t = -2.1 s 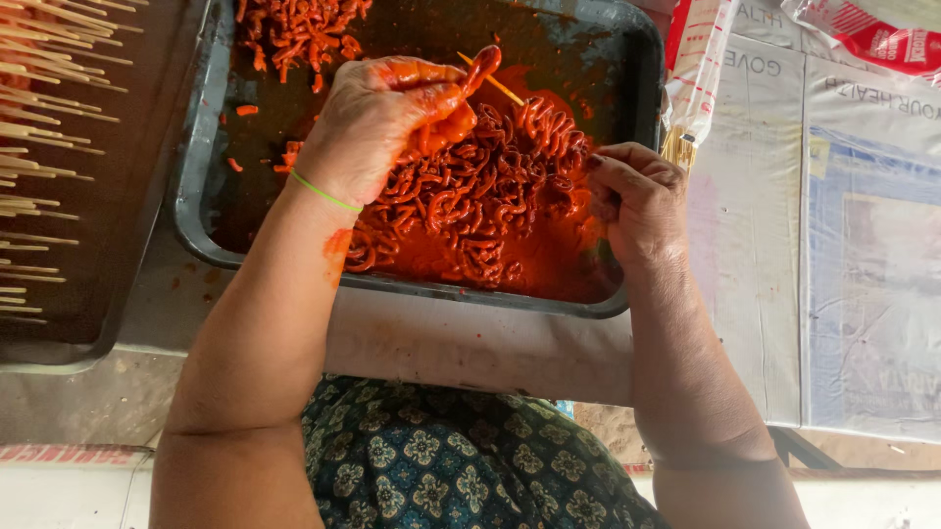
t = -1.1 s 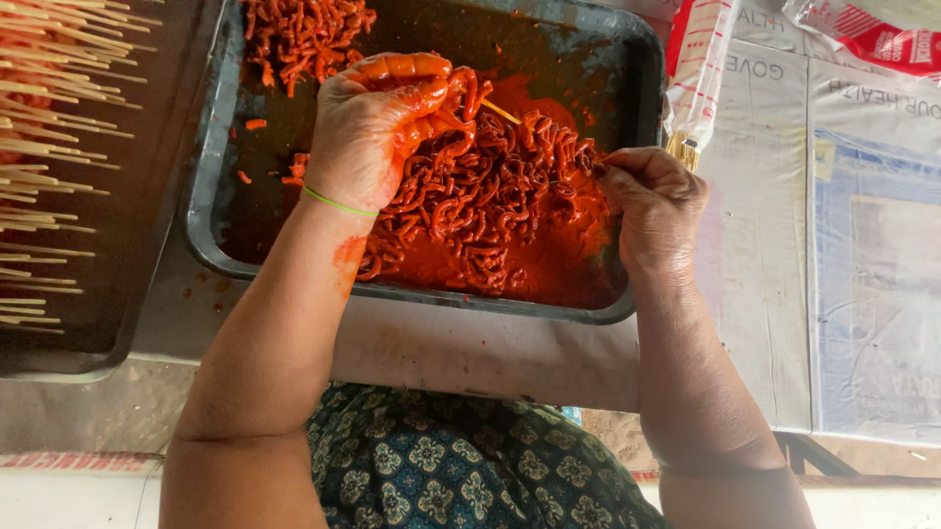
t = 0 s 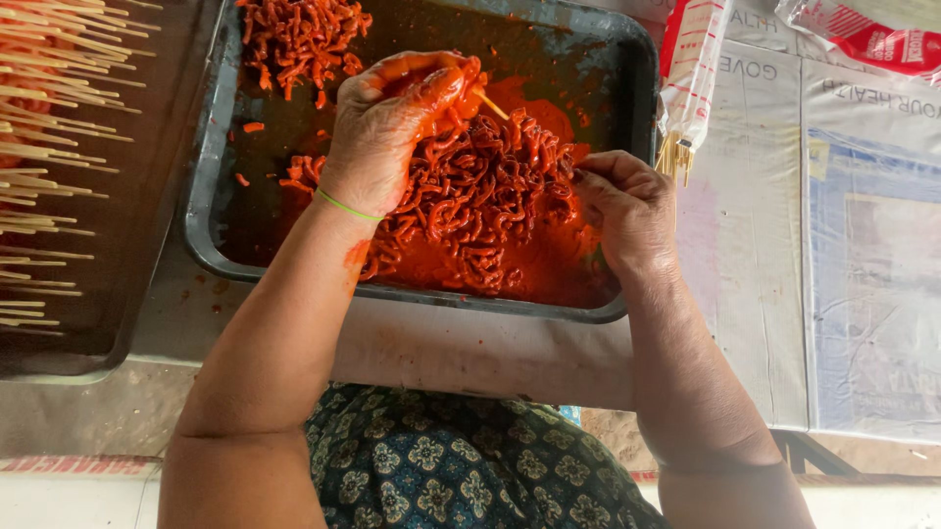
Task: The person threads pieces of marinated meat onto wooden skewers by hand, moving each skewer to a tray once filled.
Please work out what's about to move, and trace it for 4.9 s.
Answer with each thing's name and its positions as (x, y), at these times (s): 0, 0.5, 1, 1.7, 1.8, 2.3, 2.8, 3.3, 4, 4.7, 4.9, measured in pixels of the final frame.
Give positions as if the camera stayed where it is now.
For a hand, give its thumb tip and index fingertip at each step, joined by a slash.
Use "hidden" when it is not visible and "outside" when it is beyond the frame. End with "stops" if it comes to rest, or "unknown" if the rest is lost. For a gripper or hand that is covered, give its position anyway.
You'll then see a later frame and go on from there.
red marinated meat strand: (460, 91) (465, 84) (446, 108) (451, 98) (452, 99) (455, 103) (468, 106) (480, 95) (470, 101) stops
left hand: (445, 78)/(457, 65) (452, 99)/(448, 85) (428, 79)/(432, 59) (426, 78)/(435, 63) (433, 77)/(442, 64) (429, 74)/(448, 67) (455, 84)/(472, 81) (446, 93)/(456, 91) (424, 79)/(427, 57) (451, 99)/(459, 85) (448, 96)/(455, 77)

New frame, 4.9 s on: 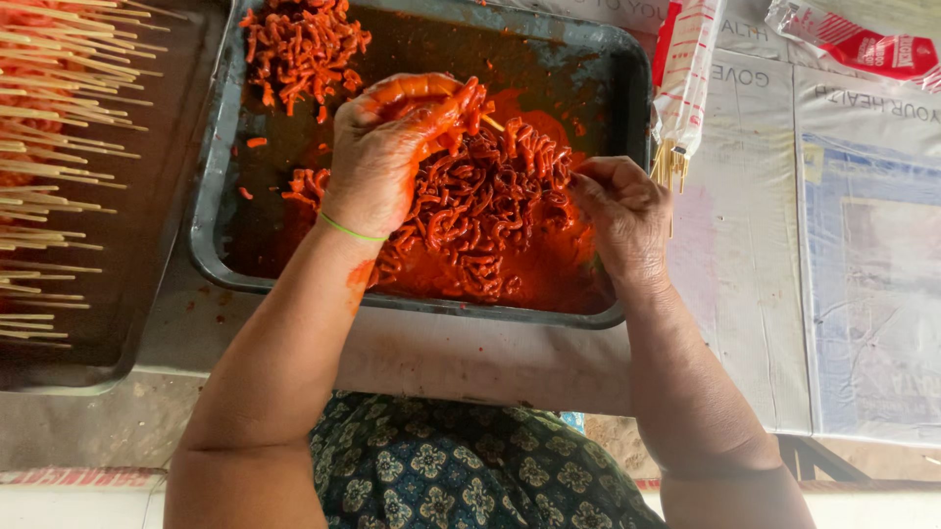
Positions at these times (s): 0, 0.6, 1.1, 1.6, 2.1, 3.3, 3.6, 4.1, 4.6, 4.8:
wooden skewer with marinated meat: (522, 143) (536, 135) (527, 142) (528, 142) (504, 147) (507, 151) (506, 151) (600, 117) (601, 108) (571, 96)
red marinated meat strand: (469, 109) (479, 104) (463, 116) (460, 111) (455, 108) (482, 133) (486, 138) hidden hidden hidden
red marinated meat strand: hidden hidden hidden hidden hidden hidden hidden (440, 178) (437, 164) (445, 120)
left hand: (448, 105)/(455, 86) (432, 97)/(444, 83) (422, 95)/(430, 79) (433, 97)/(436, 82) (428, 87)/(439, 76) (478, 131)/(478, 124) (477, 133)/(483, 124) (422, 192)/(428, 191) (429, 187)/(427, 177) (442, 92)/(441, 87)
right hand: (577, 182)/(577, 176) (600, 168)/(600, 168) (597, 172)/(602, 168) (594, 173)/(599, 173) (558, 192)/(555, 195) (566, 188)/(569, 190) (563, 183)/(567, 186) (622, 151)/(623, 160) (624, 153)/(626, 164) (614, 167)/(617, 172)

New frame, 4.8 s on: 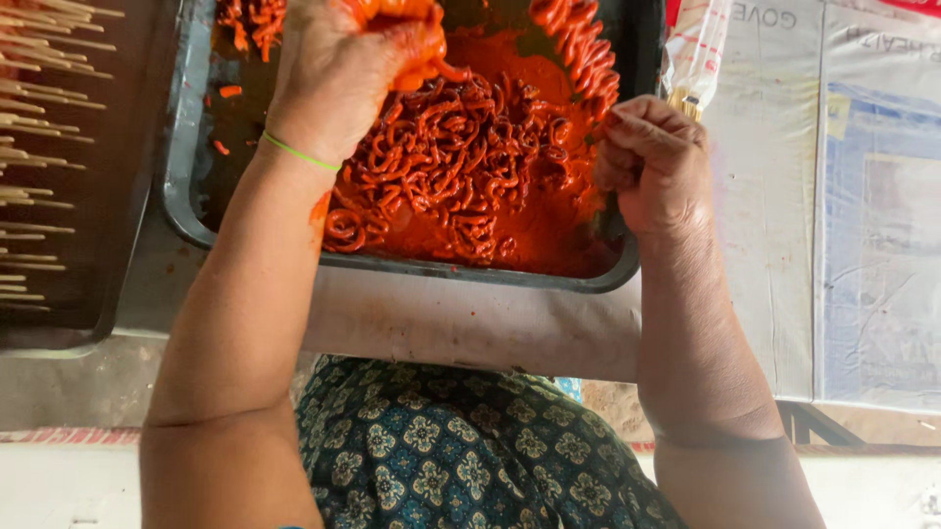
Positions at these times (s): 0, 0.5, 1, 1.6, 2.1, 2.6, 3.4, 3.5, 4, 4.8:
wooden skewer with marinated meat: (576, 37) (565, 47) (522, 81) (521, 84) (535, 77) (536, 78) (530, 88) (531, 87) (529, 83) (514, 88)
red marinated meat strand: (434, 62) (437, 39) (432, 29) (439, 31) (463, 28) (451, 36) (447, 37) (449, 37) (463, 37) (481, 54)
left hand: (429, 28)/(429, 22) (426, 6)/outside (411, 5)/outside (420, 9)/outside (440, 32)/(449, 6) (410, 21)/(422, 5) (418, 18)/outside (423, 20)/(423, 2) (441, 17)/(450, 6) (479, 59)/(476, 41)
right hand: (622, 119)/(625, 125) (603, 136)/(610, 145) (594, 137)/(594, 140) (591, 137)/(589, 138) (604, 132)/(597, 135) (616, 126)/(617, 122) (611, 135)/(611, 129) (611, 132)/(611, 130) (603, 133)/(607, 130) (583, 132)/(584, 134)

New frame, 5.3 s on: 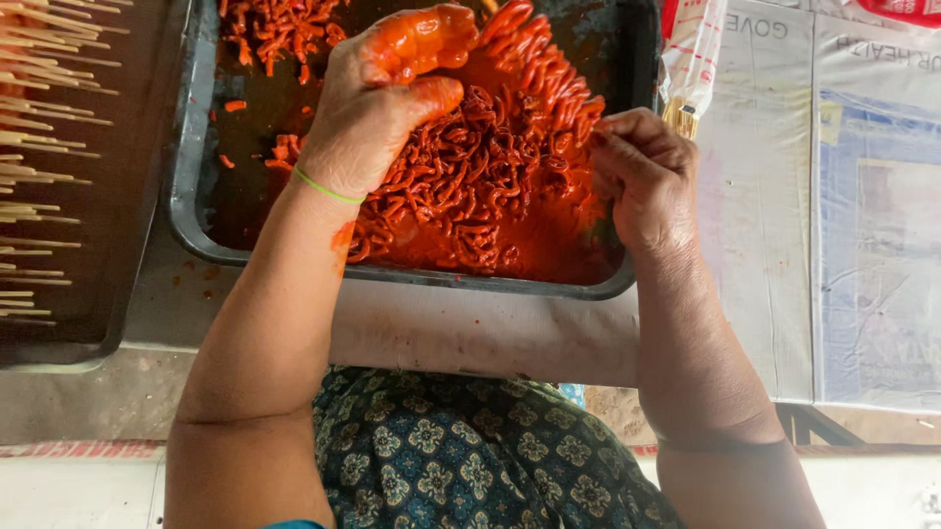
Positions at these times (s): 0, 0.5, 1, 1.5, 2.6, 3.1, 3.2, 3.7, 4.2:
wooden skewer with marinated meat: (540, 63) (516, 98) (512, 103) (631, 75) (635, 71) (632, 76) (636, 74) (632, 67) (556, 64)
red marinated meat strand: (507, 29) (482, 68) (482, 77) hidden hidden hidden hidden hidden hidden
red marinated meat strand: hidden hidden hidden (463, 118) (417, 102) (475, 111) (481, 101) (425, 67) (414, 74)
left hand: (452, 94)/(461, 22) (468, 93)/(479, 46) (467, 77)/(476, 63) (456, 126)/(457, 124) (408, 85)/(413, 67) (465, 118)/(470, 100) (455, 98)/(468, 99) (426, 48)/(436, 35) (413, 45)/(420, 36)
right hand: (605, 140)/(605, 135) (589, 145)/(601, 141) (576, 153)/(588, 149) (648, 108)/(656, 114) (655, 108)/(660, 116) (650, 106)/(659, 116) (654, 106)/(663, 116) (654, 114)/(662, 120) (621, 131)/(627, 132)

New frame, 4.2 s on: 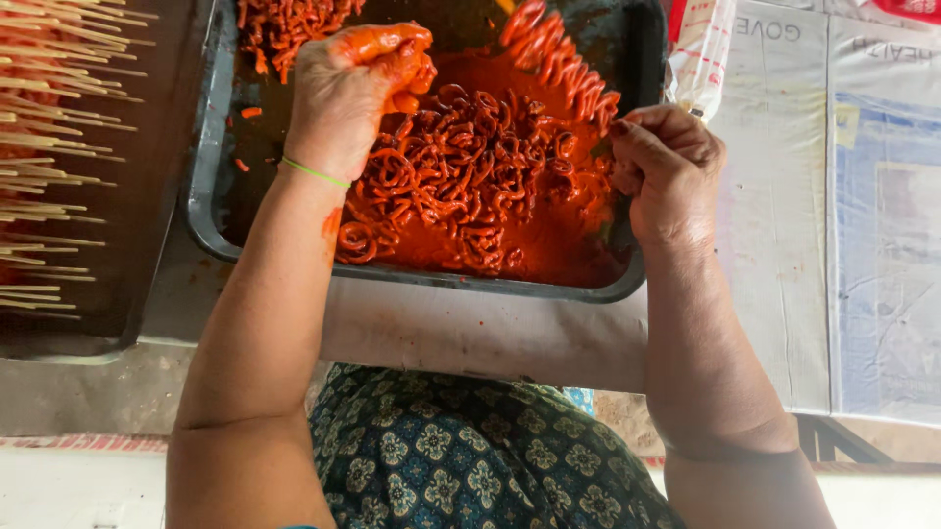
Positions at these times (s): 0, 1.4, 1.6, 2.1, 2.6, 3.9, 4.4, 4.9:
wooden skewer with marinated meat: (557, 62) (511, 107) (516, 107) (517, 111) (512, 107) (522, 106) stops
red marinated meat strand: (416, 73) (421, 85) (428, 82) (425, 83) (436, 83) stops
left hand: (415, 45)/(422, 36) (413, 55)/(416, 42) (418, 60)/(421, 46) (415, 59)/(417, 48) (422, 58)/(430, 45) (412, 49)/(423, 52) (415, 54)/(429, 54) (422, 57)/(434, 60)
right hand: (624, 127)/(629, 129) (592, 142)/(600, 146) (597, 144)/(600, 147) (594, 147)/(600, 150) (583, 144)/(591, 147) (606, 137)/(612, 133) stops

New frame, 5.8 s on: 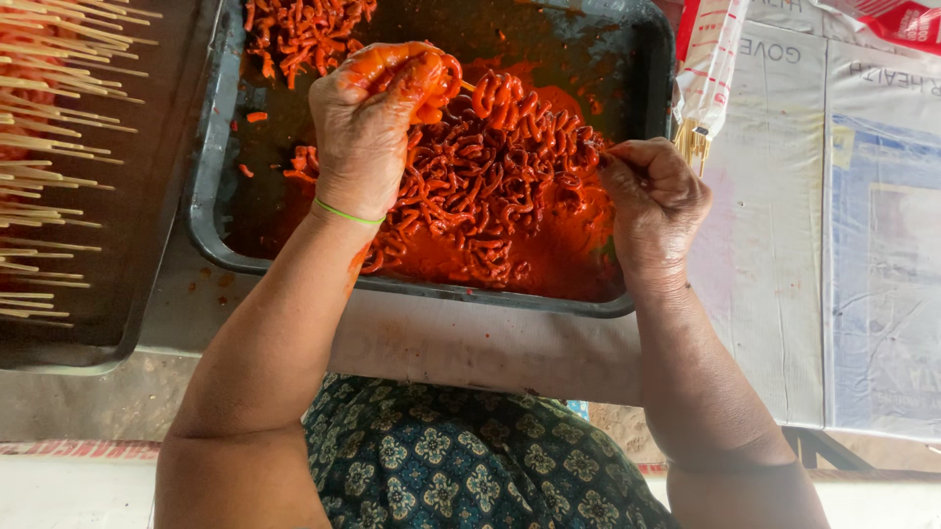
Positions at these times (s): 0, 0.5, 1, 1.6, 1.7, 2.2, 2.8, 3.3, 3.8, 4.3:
wooden skewer with marinated meat: (529, 115) (521, 115) (514, 114) (520, 115) (519, 114) (523, 120) (649, 88) (680, 90) stops
red marinated meat strand: (445, 81) (447, 85) (457, 81) (479, 90) (481, 90) (485, 94) hidden hidden hidden hidden
red marinated meat strand: hidden hidden hidden hidden hidden hidden hidden (462, 134) (428, 110) (385, 134)
left hand: (423, 64)/(432, 54) (426, 60)/(435, 59) (436, 71)/(457, 62) (463, 71)/(477, 82) (461, 74)/(476, 71) (474, 88)/(476, 89) (447, 113)/(454, 99) (459, 129)/(451, 125) (432, 79)/(433, 78) (378, 101)/(381, 104)
right hand: (607, 165)/(612, 160) (597, 165)/(605, 164) (587, 168)/(599, 166) (585, 164)/(598, 169) (585, 162)/(595, 166) (585, 165)/(592, 173) (664, 122)/(663, 136) (688, 117)/(687, 137) stops

